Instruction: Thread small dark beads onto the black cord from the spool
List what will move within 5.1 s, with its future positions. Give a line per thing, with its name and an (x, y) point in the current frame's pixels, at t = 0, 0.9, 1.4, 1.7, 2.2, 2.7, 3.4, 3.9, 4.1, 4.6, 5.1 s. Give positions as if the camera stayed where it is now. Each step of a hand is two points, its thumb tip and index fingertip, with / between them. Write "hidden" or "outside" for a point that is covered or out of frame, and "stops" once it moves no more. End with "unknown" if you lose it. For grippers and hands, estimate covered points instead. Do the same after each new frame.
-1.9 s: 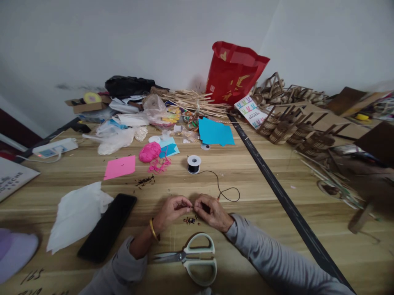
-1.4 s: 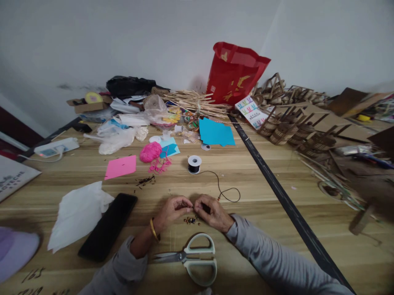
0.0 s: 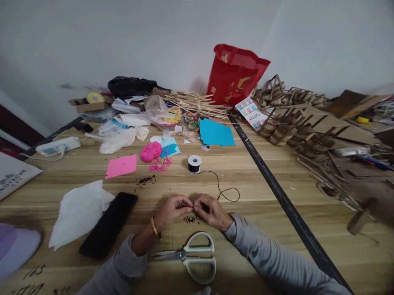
thin beading cord: (193, 206) (192, 210) (192, 208) (193, 203) (193, 206) (193, 205) (193, 206) (198, 200) (201, 196) (197, 201) (193, 206)
small dark bead: hidden hidden hidden hidden hidden hidden hidden (186, 218) (186, 217) (193, 207) (191, 207)
left hand: (193, 210)/(192, 208) (194, 212)/(190, 209) (192, 209)/(191, 211) (192, 207)/(190, 209) (192, 207)/(191, 208) (192, 208)/(191, 210) (191, 209)/(190, 211) (183, 220)/(186, 223) (185, 218)/(186, 220) (191, 210)/(192, 210) (192, 210)/(191, 208)
right hand: (194, 208)/(195, 210) (192, 212)/(197, 212) (193, 211)/(194, 209) (198, 210)/(197, 205) (194, 208)/(193, 208) (194, 208)/(193, 209) (195, 207)/(195, 209) (199, 199)/(201, 201) (202, 195)/(204, 198) (198, 201)/(200, 203) (194, 209)/(195, 211)

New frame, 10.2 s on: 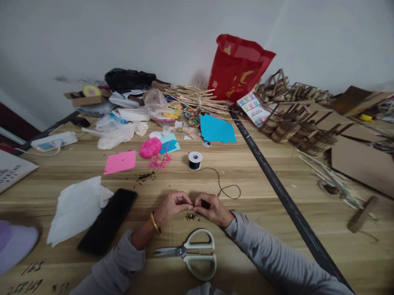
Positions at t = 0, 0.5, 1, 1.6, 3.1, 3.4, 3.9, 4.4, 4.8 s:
thin beading cord: (193, 206) (192, 206) (193, 201) (192, 202) (196, 199) stops
right hand: (193, 209)/(196, 209) (193, 209)/(194, 207) (198, 206)/(197, 204) (195, 206)/(194, 203) (197, 199)/(198, 201) stops

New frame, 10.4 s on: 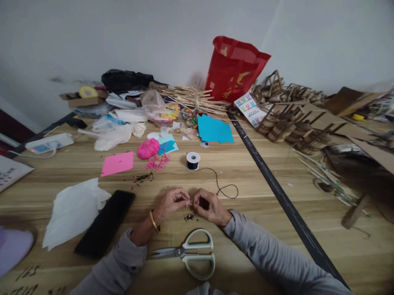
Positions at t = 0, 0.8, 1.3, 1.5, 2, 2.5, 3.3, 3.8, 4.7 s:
small dark bead: hidden hidden hidden hidden (190, 215) (189, 216) (191, 209) (190, 201) (188, 199)
left hand: (192, 204)/(189, 201) (191, 204)/(189, 200) (191, 203)/(189, 199) (190, 201)/(189, 196) (191, 213)/(190, 215) (188, 216)/(190, 218) (191, 211)/(192, 212) (190, 204)/(191, 202) (189, 202)/(188, 201)

